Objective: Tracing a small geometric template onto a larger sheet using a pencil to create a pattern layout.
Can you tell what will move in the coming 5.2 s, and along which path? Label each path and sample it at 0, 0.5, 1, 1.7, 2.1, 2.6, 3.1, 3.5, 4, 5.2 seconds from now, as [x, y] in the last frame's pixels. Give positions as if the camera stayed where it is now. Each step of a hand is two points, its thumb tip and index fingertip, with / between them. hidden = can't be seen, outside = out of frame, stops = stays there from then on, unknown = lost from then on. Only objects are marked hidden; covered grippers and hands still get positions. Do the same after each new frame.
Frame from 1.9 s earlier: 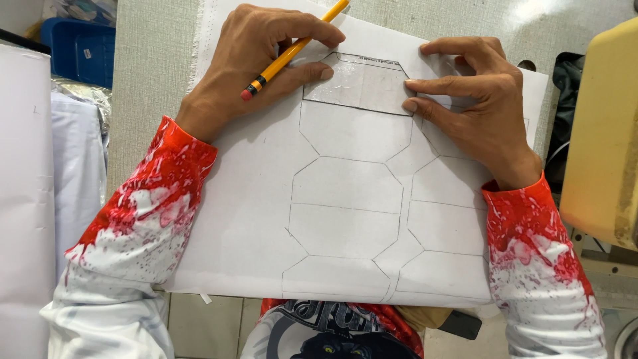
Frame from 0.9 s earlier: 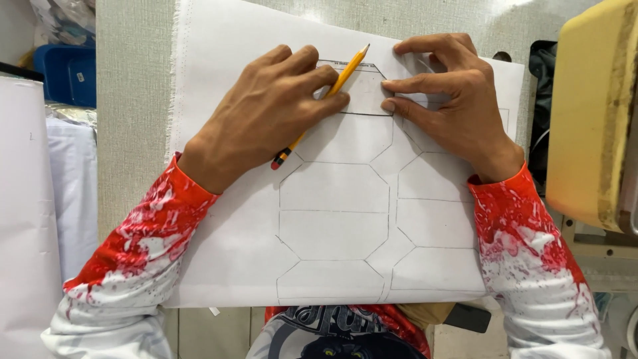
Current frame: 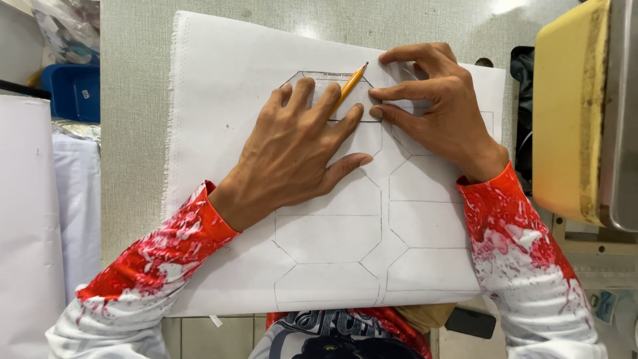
yellow pencil with red eraser: [337, 103] [343, 91] [334, 107] [383, 102] [452, 67] [441, 106] [405, 134] [411, 130] stops
left hand: [372, 158]/[356, 104] [372, 177]/[364, 103] [374, 174]/[365, 101] [376, 167]/[365, 103] [370, 163]/[363, 104] [364, 160]/[363, 100] [368, 169]/[356, 100] [292, 71]/[304, 50] [287, 106]/[297, 89] [286, 104]/[298, 89]
right hand: [369, 106]/[370, 92] [370, 108]/[369, 88] [376, 103]/[363, 78] [431, 112]/[425, 93] [452, 124]/[458, 121] [373, 81]/[381, 72] [366, 99]/[361, 93] [365, 97]/[361, 92] stops

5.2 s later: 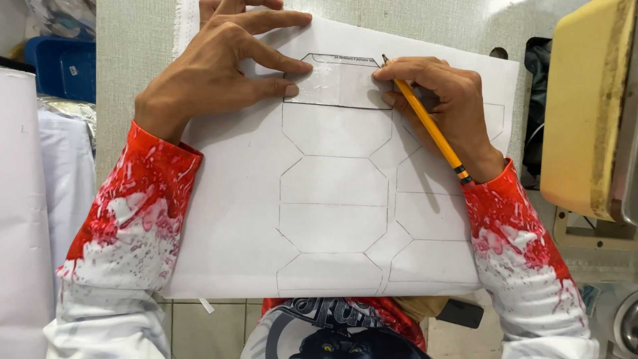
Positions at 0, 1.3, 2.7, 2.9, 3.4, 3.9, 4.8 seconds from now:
yellow pencil with red eraser: [427, 122] [427, 124] [427, 123] [428, 122] [428, 123] [466, 95] [474, 100]
left hand: [297, 88]/[310, 73] [295, 88]/[309, 71] [304, 92]/[323, 69] [328, 121]/[355, 107] [368, 140]/[376, 95] [378, 145]/[375, 96] [380, 142]/[374, 98]
right hand: [380, 88]/[380, 76] [380, 90]/[378, 78] [381, 89]/[379, 80] [382, 91]/[379, 80] [383, 95]/[383, 76] [403, 69]/[413, 43] [407, 78]/[410, 76]

